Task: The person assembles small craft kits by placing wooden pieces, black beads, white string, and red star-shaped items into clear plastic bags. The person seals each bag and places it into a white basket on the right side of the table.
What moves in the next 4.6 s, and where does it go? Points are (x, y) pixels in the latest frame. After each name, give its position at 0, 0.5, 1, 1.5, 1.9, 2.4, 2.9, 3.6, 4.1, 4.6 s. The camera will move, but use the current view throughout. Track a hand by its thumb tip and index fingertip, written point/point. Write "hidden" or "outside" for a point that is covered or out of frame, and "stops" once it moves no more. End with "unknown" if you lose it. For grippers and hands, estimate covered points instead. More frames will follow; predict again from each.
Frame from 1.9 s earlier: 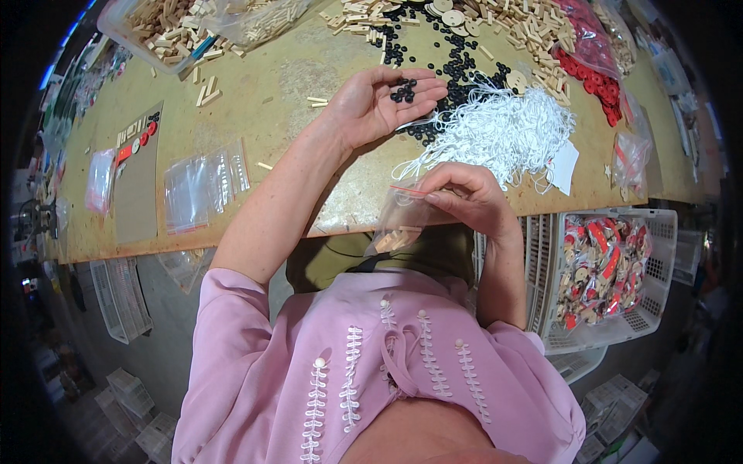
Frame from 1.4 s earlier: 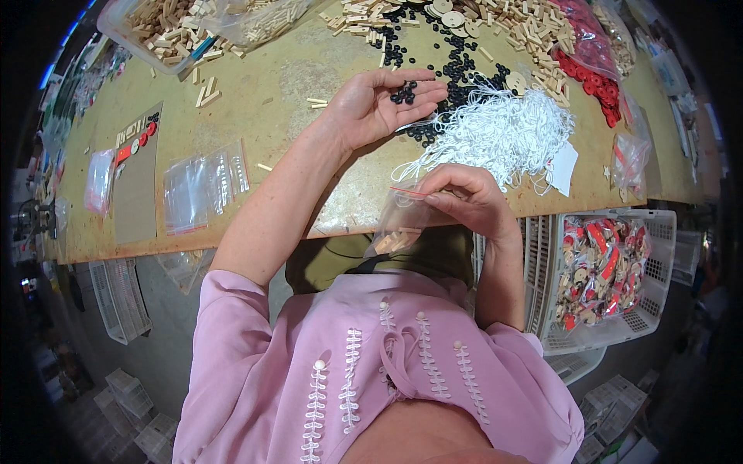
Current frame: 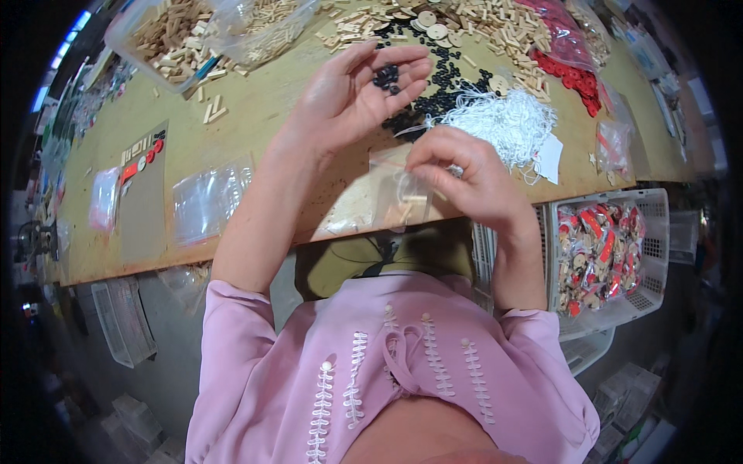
clear zip bag: (401, 191) (385, 157) (421, 177) (499, 164) (497, 164) (493, 166) (486, 189) stops
handful of black beads: (387, 79) (388, 101) (405, 197) (480, 180) (478, 179) (477, 179) (469, 205) stops
round wooden disc: hidden hidden hidden hidden (427, 30) (455, 93) (483, 185) stops
first bunch of wooden pegs: hidden hidden hidden hidden hidden hidden hidden (470, 37) (479, 52) (491, 58)
left hand: (366, 42)/(416, 52) (363, 33)/(428, 61) (402, 32)/(421, 42) (431, 31)/(423, 21) (426, 31)/(421, 24) (502, 107)/(499, 101) (470, 24)/(489, 7) (472, 40)/(479, 35) (471, 54)/(482, 48) (490, 61)/(493, 55)
right hand: (420, 170)/(417, 167) (403, 145)/(399, 141) (453, 172)/(450, 166) (523, 157)/(518, 155) (520, 148)/(516, 145) (517, 171)/(514, 170) (502, 173)/(504, 167) (502, 173)/(504, 166) (505, 169)/(508, 165) (508, 170)/(509, 166)

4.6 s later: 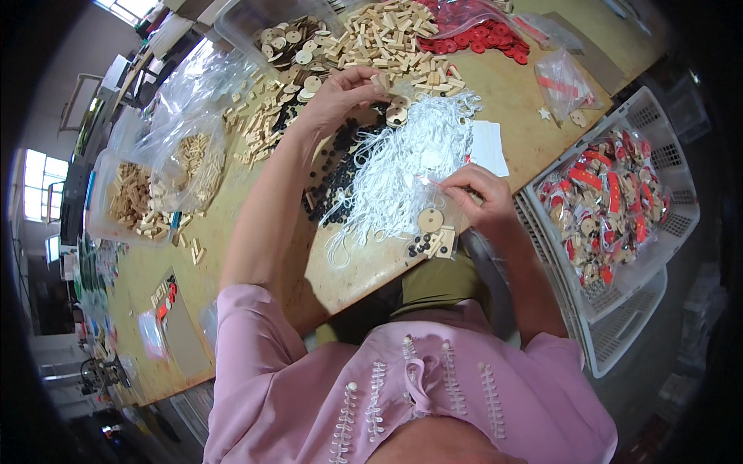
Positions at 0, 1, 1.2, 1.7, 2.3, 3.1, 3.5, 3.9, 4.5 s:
clear zip bag: (433, 223) (415, 215) (414, 219) (416, 222) (418, 221) (401, 220) (366, 239) (351, 255) (363, 238)
handful of black beads: (419, 246) (396, 238) (397, 241) (396, 242) (397, 241) hidden hidden hidden hidden
round wooden disc: (431, 219) (411, 224) (407, 225) (408, 225) (409, 225) hidden hidden hidden hidden
first bunch of wooden pegs: (381, 84) (428, 214) (426, 217) (427, 219) (431, 216) hidden hidden hidden hidden
second bunch of wooden pegs: hidden hidden hidden (391, 75) (380, 90) (380, 163) hidden hidden hidden
left hand: (380, 89)/(384, 78) (352, 108)/(359, 97) (359, 96)/(367, 85) (386, 80)/(382, 72) (378, 95)/(374, 90) (383, 177)/(386, 165) (342, 215)/(350, 197) (344, 246)/(337, 242) (359, 258)/(346, 253)
right hand: (448, 192)/(447, 188) (437, 193)/(434, 189) (435, 194)/(431, 190) (436, 197)/(433, 191) (437, 195)/(435, 189) (423, 215)/(418, 209) (395, 240)/(387, 236) (383, 227)/(373, 224) (491, 39)/(496, 31)

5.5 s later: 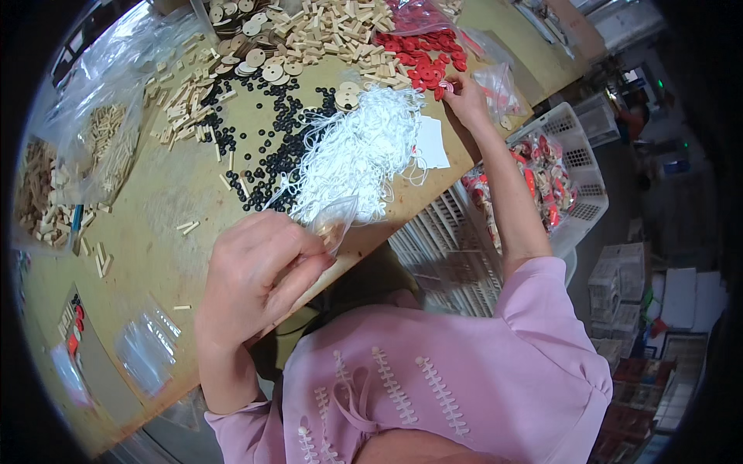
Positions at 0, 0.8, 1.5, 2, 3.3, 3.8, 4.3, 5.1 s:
clear zip bag: (332, 227) (328, 256) (323, 285) (339, 324) (275, 283) (282, 267) (294, 223) (270, 203)
red round pieces: hidden (449, 98) (311, 179) (284, 225) hidden hidden hidden (269, 180)
left hand: (324, 260)/(314, 255) (338, 269)/(320, 261) (336, 288)/(316, 286) (318, 337)/(308, 329) (239, 322)/(219, 305) (262, 296)/(239, 286) (289, 243)/(276, 239) (262, 211)/(256, 203)
right hand: (442, 90)/(451, 80) (450, 84)/(446, 85) (311, 173)/(299, 170) (278, 223)/(271, 223) (449, 89)/(453, 84) (431, 79)/(437, 71) (430, 72)/(431, 64) (422, 113)/(415, 105)

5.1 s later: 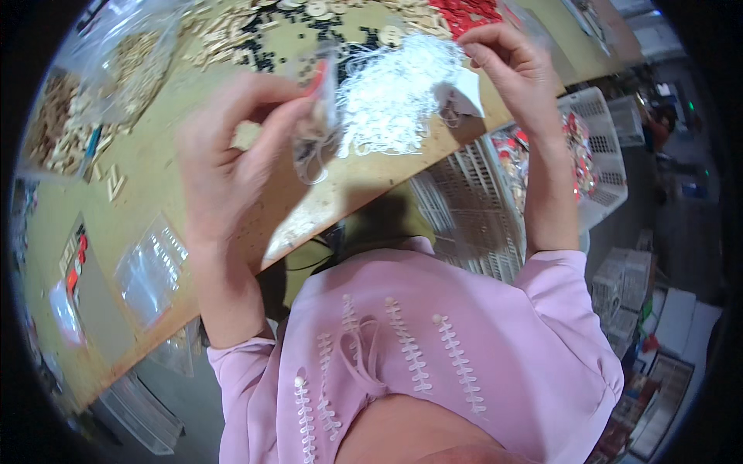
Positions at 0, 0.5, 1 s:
clear zip bag: (313, 102) (318, 106) (323, 119)
red round pieces: (316, 79) (320, 90) (328, 98)
left hand: (303, 109)/(298, 101) (303, 113)/(295, 107) (315, 119)/(306, 116)
right hand: (464, 54)/(458, 46) (466, 116)/(465, 101) (472, 105)/(473, 101)

